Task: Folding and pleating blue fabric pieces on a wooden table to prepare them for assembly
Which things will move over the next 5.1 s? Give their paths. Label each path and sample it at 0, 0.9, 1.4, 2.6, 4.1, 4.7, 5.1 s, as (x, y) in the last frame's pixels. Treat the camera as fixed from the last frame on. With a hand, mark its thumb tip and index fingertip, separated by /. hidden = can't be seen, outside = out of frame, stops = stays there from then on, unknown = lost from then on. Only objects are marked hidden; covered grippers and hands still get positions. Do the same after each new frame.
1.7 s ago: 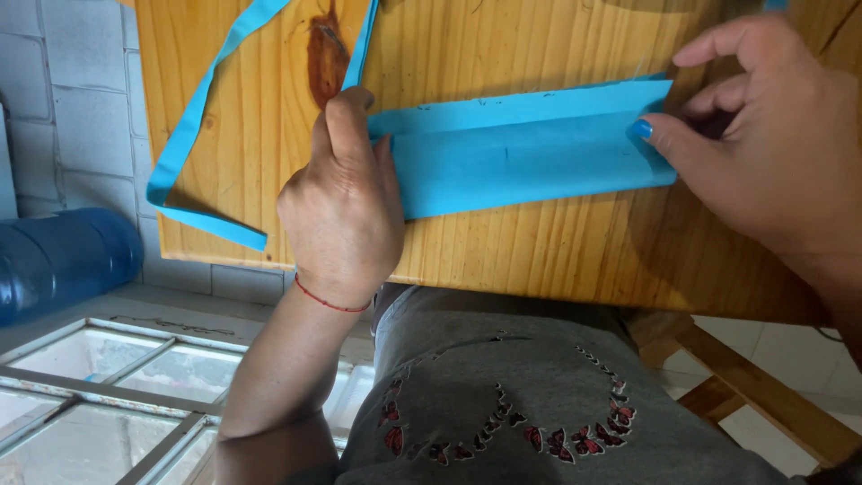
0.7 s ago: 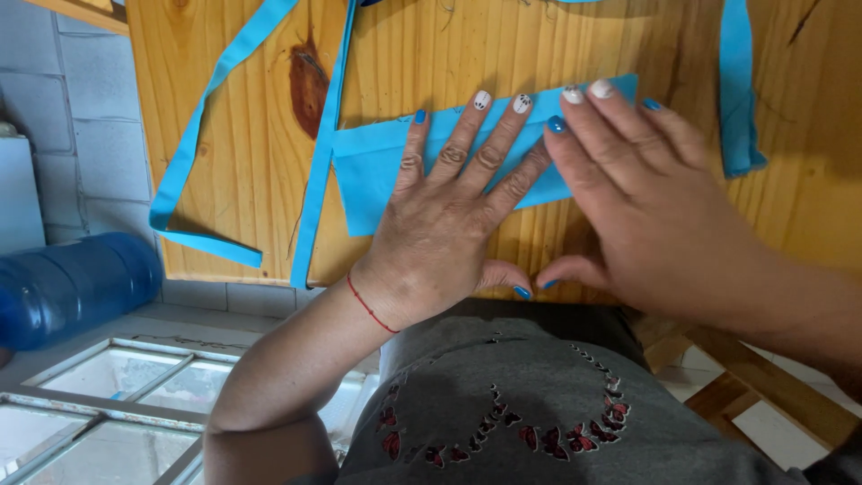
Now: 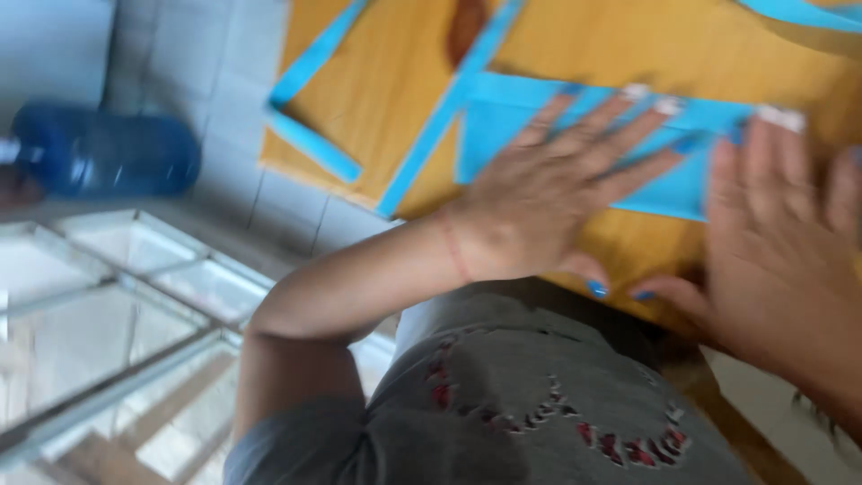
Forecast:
light blue rectangular fabric piece: (613, 148) (588, 148) (640, 151) (612, 141) (612, 146) (593, 144) (583, 140)
left hand: (608, 291)/(683, 148) (529, 272)/(544, 113) (559, 319)/(677, 192) (563, 289)/(708, 174) (549, 296)/(643, 158) (470, 279)/(510, 117) (471, 275)/(506, 115)
right hand: (629, 288)/(725, 132) (619, 294)/(702, 136) (621, 294)/(708, 131) (635, 299)/(715, 143) (668, 324)/(737, 155) (663, 327)/(723, 150) (460, 266)/(518, 80)

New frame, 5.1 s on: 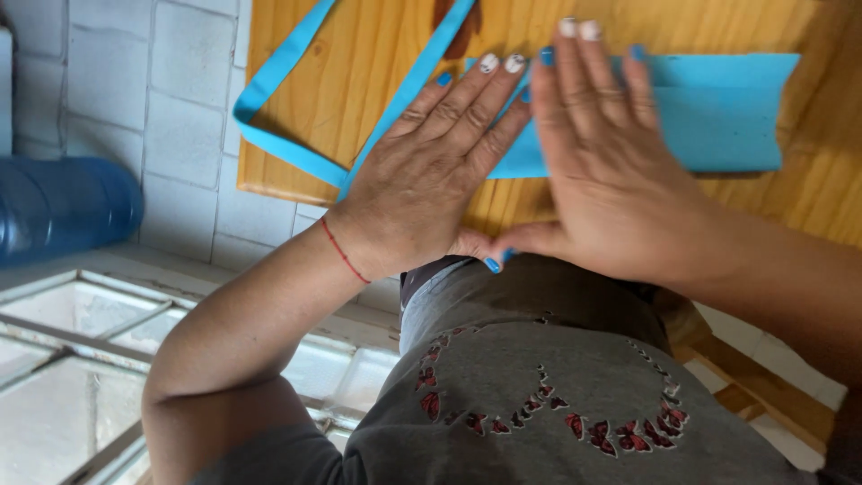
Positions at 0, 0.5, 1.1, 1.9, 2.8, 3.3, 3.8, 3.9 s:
light blue rectangular fabric piece: (620, 115) (624, 115) (612, 114) (594, 114) (597, 113) (609, 121) (659, 25) (664, 14)
left hand: (508, 271)/(533, 99) (491, 279)/(533, 99) (491, 281)/(521, 103) (556, 309)/(591, 145) (529, 111)/(518, 113) (471, 68)/(491, 84) (545, 24)/outside (563, 19)/(597, 2)
right hand: (498, 263)/(544, 59) (560, 236)/(613, 61) (639, 231)/(722, 56) unknown

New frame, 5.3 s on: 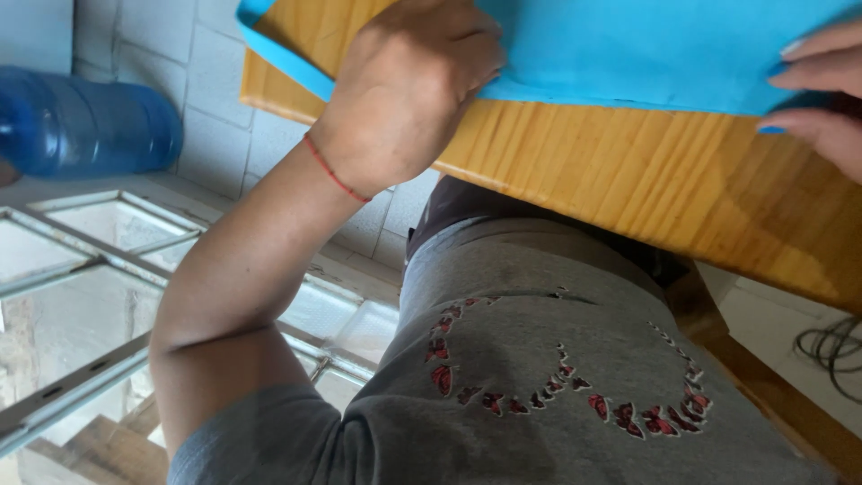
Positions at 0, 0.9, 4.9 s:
left hand: (483, 61)/(462, 78) (497, 70)/(513, 63) (508, 75)/(545, 58)
right hand: (783, 127)/(778, 70) (792, 99)/(792, 79) (787, 104)/(781, 69)

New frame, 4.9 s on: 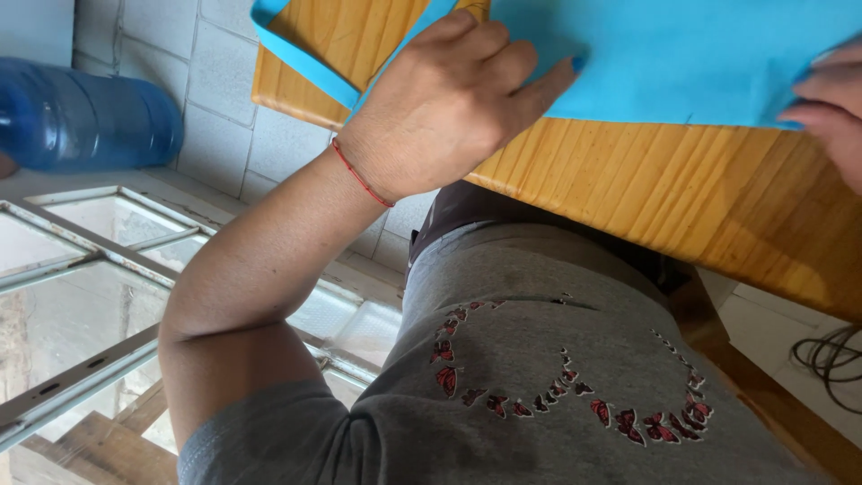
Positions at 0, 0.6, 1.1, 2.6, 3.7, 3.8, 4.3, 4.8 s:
light blue rectangular fabric piece: (660, 58) (665, 69) (654, 65) (664, 48) (653, 54) (653, 56) (655, 55) (680, 59)
left hand: (528, 82)/(566, 67) (531, 71)/(554, 55) (528, 68)/(576, 31) (485, 77)/(565, 3) (528, 202)/(557, 7) (531, 207)/(554, 8) (544, 211)/(562, 10) (623, 207)/outside

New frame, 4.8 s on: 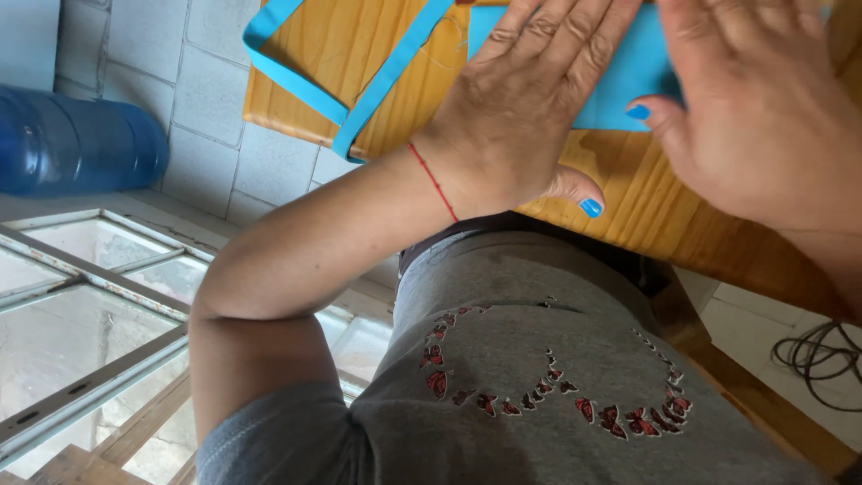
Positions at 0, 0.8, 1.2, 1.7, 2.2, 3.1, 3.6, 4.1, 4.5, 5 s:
light blue rectangular fabric piece: (644, 69) (641, 73) (659, 69) (634, 69) (628, 66) (612, 72) (655, 60) (638, 65) (638, 63) (646, 88)
left hand: (602, 208)/(626, 3) (585, 218)/(619, 8) (581, 212)/(618, 1) (584, 200)/outside (557, 191)/outside (430, 120)/(477, 7) (473, 154)/(525, 25) (469, 99)/(473, 101) (481, 74)/(474, 102) (465, 22)/(477, 31)
right hand: (636, 118)/outside (657, 144)/outside (746, 123)/outside (571, 160)/outside (644, 161)/outside unknown

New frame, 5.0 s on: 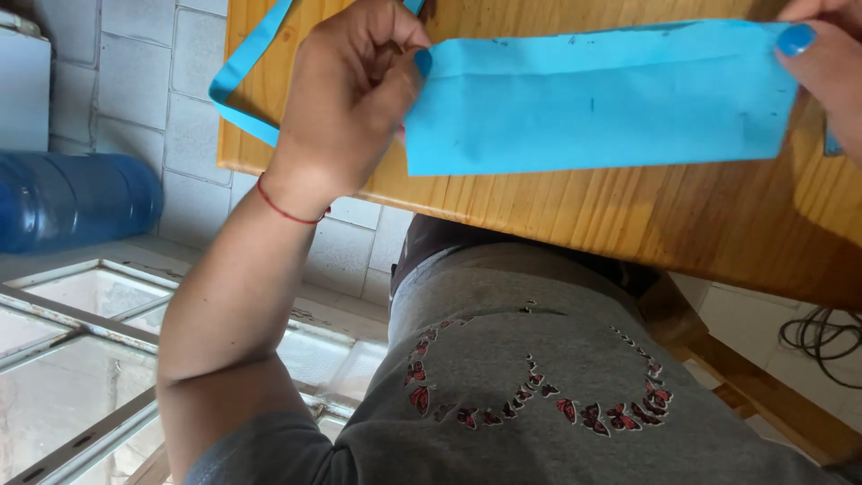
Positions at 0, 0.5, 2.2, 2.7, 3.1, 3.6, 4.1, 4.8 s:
light blue rectangular fabric piece: (595, 100) (574, 108) (547, 100) (575, 96) (569, 100) (568, 105) (556, 103) (560, 103)
left hand: (410, 65)/(420, 73) (482, 89)/(462, 15) (565, 213)/(471, 56) (563, 222)/(478, 57) (504, 135)/(455, 11) (473, 107)/(477, 64) (470, 71)/(460, 99) (459, 76)/(467, 76)
right hand: (771, 30)/(776, 49) (713, 101)/(694, 25) unknown

